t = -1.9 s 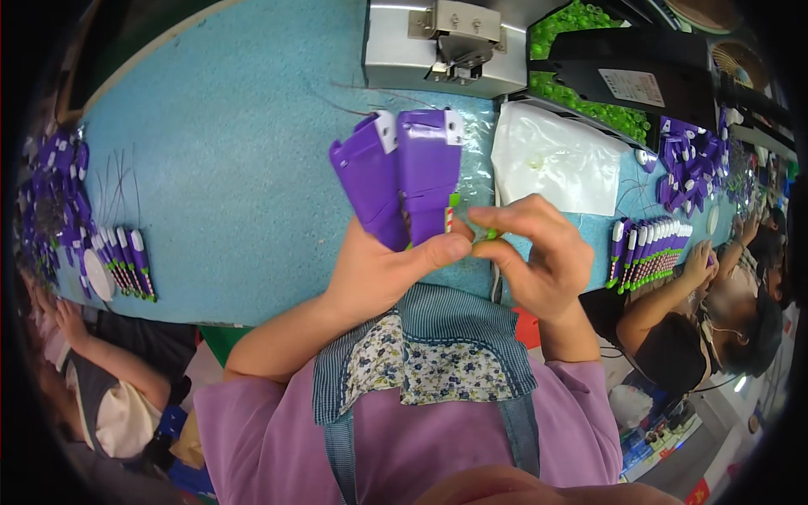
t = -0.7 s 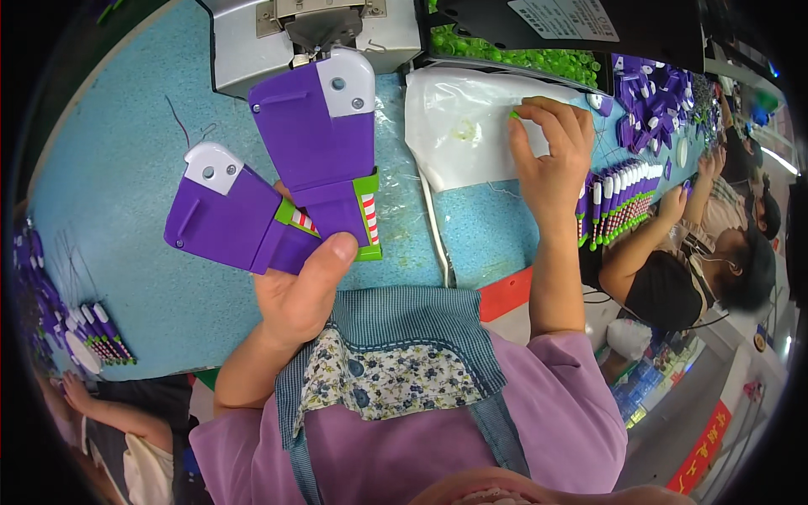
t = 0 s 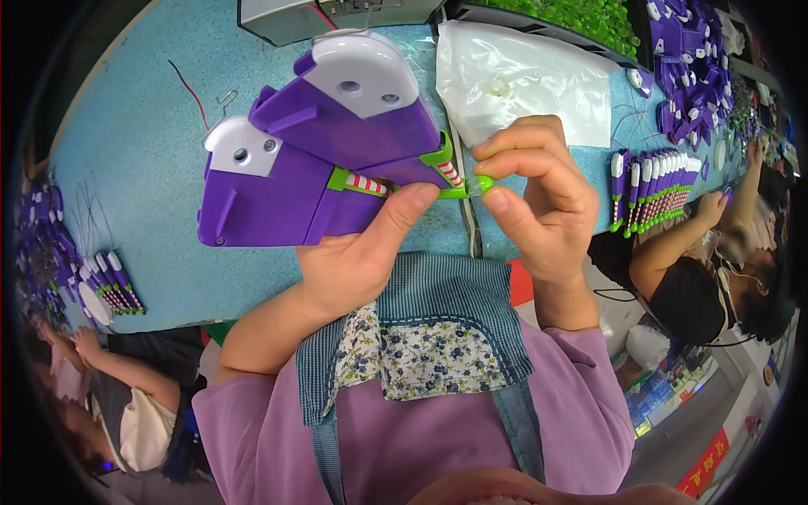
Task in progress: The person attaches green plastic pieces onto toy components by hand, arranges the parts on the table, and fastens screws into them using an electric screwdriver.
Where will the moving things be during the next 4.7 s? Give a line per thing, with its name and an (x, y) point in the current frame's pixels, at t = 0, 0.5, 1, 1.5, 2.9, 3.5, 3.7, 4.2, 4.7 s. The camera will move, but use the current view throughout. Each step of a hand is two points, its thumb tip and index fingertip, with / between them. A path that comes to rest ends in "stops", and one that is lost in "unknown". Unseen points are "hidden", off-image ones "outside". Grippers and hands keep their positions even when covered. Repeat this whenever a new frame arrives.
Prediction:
pair of purple toy wings: (326, 164) (238, 155) hidden hidden hidden hidden hidden hidden hidden
small green plastic tip: (484, 184) (370, 191) hidden hidden hidden hidden hidden hidden hidden
long row of purple toy wings: (653, 188) (653, 188) (653, 188) hidden (660, 168) (658, 160) (663, 151) (673, 170) (553, 259)
left hand: (427, 198)/(414, 156) (299, 192)/(302, 154) unknown
right hand: (481, 193)/(487, 168) (373, 194)/(389, 174) (377, 163)/(388, 165) (383, 138)/(392, 139) (659, 179)/(672, 174) (657, 177)/(660, 183) (663, 167)/(661, 182) (667, 181)/(668, 188) (608, 217)/(656, 206)

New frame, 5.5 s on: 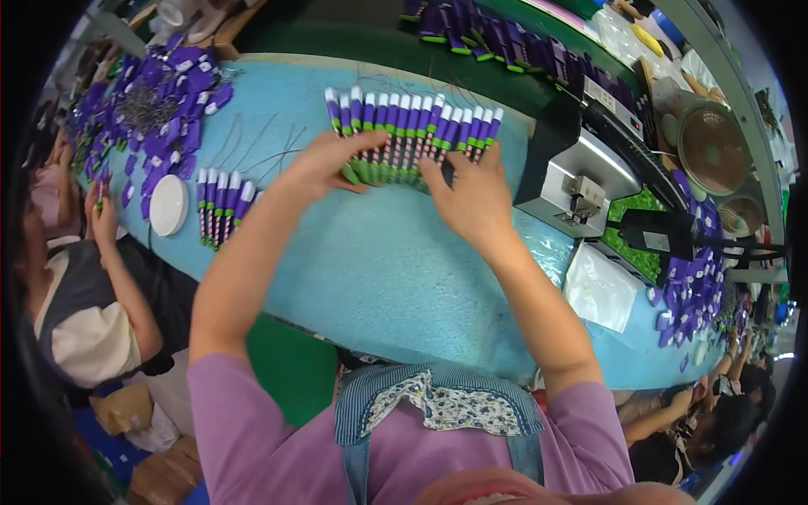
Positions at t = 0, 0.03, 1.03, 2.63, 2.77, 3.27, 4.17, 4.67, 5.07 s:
long row of purple toy wings: (410, 136) (410, 130) (413, 113) (406, 118) stops
bunch of four purple toy wings: hidden hidden (463, 127) (463, 176) (475, 233) (524, 286) (529, 284) (531, 288) (538, 280)
black electric screwdriver: (621, 143) (621, 143) (621, 143) (608, 296) (630, 298) (678, 238) (680, 208) (661, 262) (676, 216)
left hand: (385, 134)/(380, 149) (382, 124)/(376, 146) (451, 156)/(434, 117) (460, 199)/(440, 167) (482, 256)/(465, 222) (539, 305)/(528, 274) (546, 304)/(538, 275) (553, 306)/(552, 281) (554, 295)/(547, 264)
right hand: (433, 168)/(457, 165) (428, 166)/(451, 162) (645, 192)/(669, 176) (622, 309)/(613, 242) (650, 311)/(623, 235) (725, 284)/(682, 180) (727, 259)/(682, 165) (707, 290)/(649, 194) (742, 235)/(686, 154)

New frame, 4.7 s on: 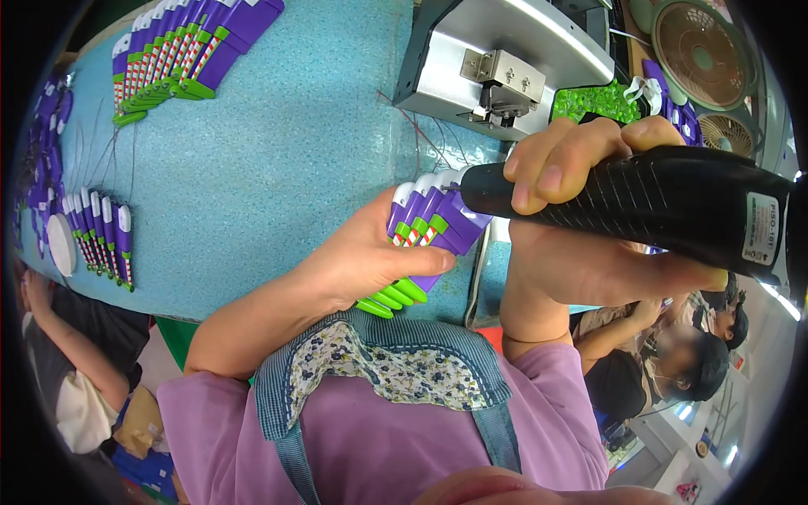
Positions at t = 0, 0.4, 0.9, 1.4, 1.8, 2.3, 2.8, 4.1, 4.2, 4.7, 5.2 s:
bunch of four purple toy wings: (427, 232) (438, 217) (441, 230) (429, 238) (443, 234) (422, 234) (421, 204) (418, 211) (410, 212) (410, 210) (406, 206)
black electric screwdriver: (638, 202) (664, 133) (673, 143) (618, 198) (668, 127) (597, 201) (668, 274) (679, 153) (666, 126) (645, 193) (657, 179)
left hand: (460, 262)/(462, 215) (462, 244)/(453, 188) (468, 259)/(461, 210) (471, 266)/(466, 215) (469, 263)/(461, 208) (469, 269)/(472, 225) (448, 240)/(429, 172) (449, 245)/(428, 211) (444, 244)/(426, 209) (442, 245)/(423, 203) (443, 234)/(430, 209)
right hand: (713, 308)/(640, 102) (779, 231)/(722, 49) (757, 257)/(714, 75) (709, 283)/(619, 99) (756, 243)/(710, 58) (694, 294)/(590, 100) (726, 385)/(756, 223) (763, 290)/(736, 69) (757, 257)/(708, 46) (720, 308)/(652, 85) (736, 340)/(697, 85)

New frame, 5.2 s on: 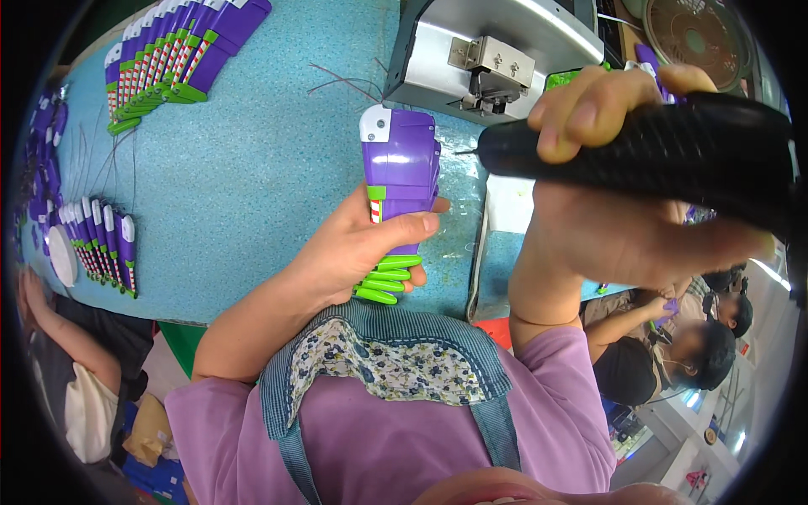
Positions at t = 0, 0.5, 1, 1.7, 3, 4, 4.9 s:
bunch of four purple toy wings: (399, 196) (394, 189) (391, 188) (231, 43) hidden hidden hidden
bunch of four purple toy wings: hidden hidden (212, 51) hidden (223, 17) (367, 200) (417, 214)
black electric screwdriver: (650, 151) (624, 136) (628, 174) (662, 164) hidden (698, 127) (648, 161)
left hand: (439, 223)/(426, 198) (435, 220)/(424, 194) (435, 216)/(427, 190) (311, 97)/(310, 77) (233, 54)/(207, 50) (390, 219)/(377, 191) (444, 235)/(433, 196)
right hand: (743, 320)/(684, 51) (729, 251)/(607, 31) (737, 327)/(665, 58) (741, 258)/(673, 72) unknown

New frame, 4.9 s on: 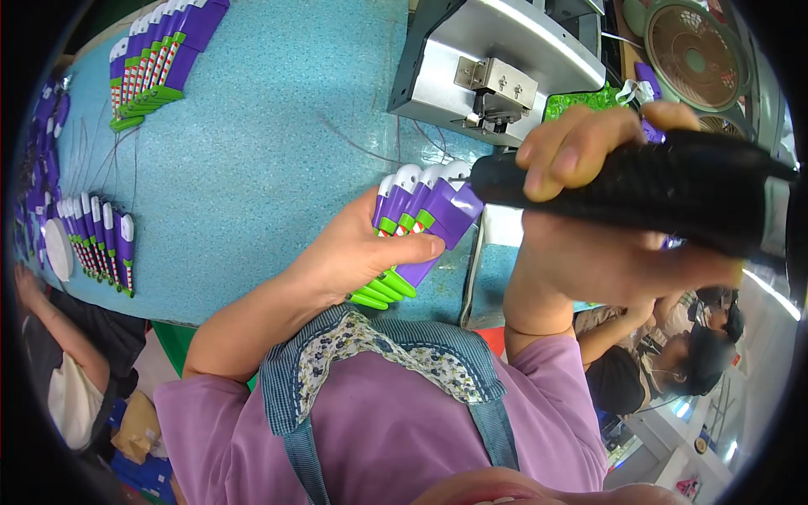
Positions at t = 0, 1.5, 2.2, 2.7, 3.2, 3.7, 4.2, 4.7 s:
bunch of four purple toy wings: (419, 225) (424, 230) (433, 225) (420, 230) (406, 191) (407, 209) stops
black electric screwdriver: (644, 184) (605, 177) (632, 164) (578, 179) (626, 234) (658, 191) (641, 165) (639, 180)
left hand: (444, 246)/(433, 207) (461, 253)/(462, 209) (460, 249)/(455, 202) (465, 252)/(466, 207) (449, 231)/(427, 195) (443, 246)/(427, 207) (444, 246)/(428, 201) (444, 245)/(427, 200)
right hand: (719, 309)/(667, 98) (703, 305)/(594, 74) (738, 272)/(679, 90) (689, 278)/(561, 61) (696, 344)/(649, 129) (732, 341)/(725, 101) (733, 286)/(672, 61) (720, 312)/(665, 80)

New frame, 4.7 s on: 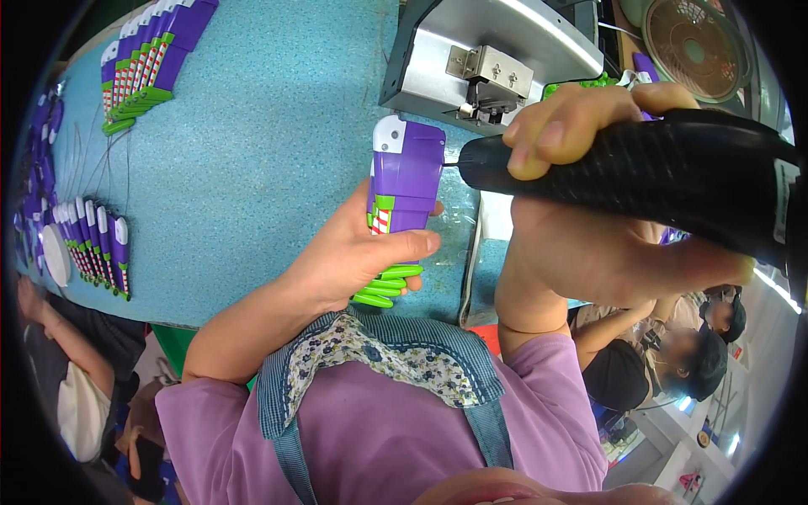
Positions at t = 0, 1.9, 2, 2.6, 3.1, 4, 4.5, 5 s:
bunch of four purple toy wings: (403, 202) (387, 190) (387, 189) outside outside hidden hidden hidden
bunch of four purple toy wings: hidden (162, 54) (162, 54) (162, 54) (162, 54) (294, 152) (411, 232) (413, 228)
black electric screwdriver: (644, 170) (613, 168) (612, 165) (659, 193) (634, 161) (691, 195) (667, 218) (647, 202)
left hand: (440, 242)/(422, 196) (429, 222)/(422, 199) (429, 221)/(422, 198) outside unknown
right hand: (728, 311)/(669, 63) (714, 276)/(602, 68) (713, 271)/(594, 66) (736, 297)/(673, 107) (714, 241)/(616, 81) (739, 287)/(714, 105) (742, 328)/(711, 101) (729, 314)/(678, 92)

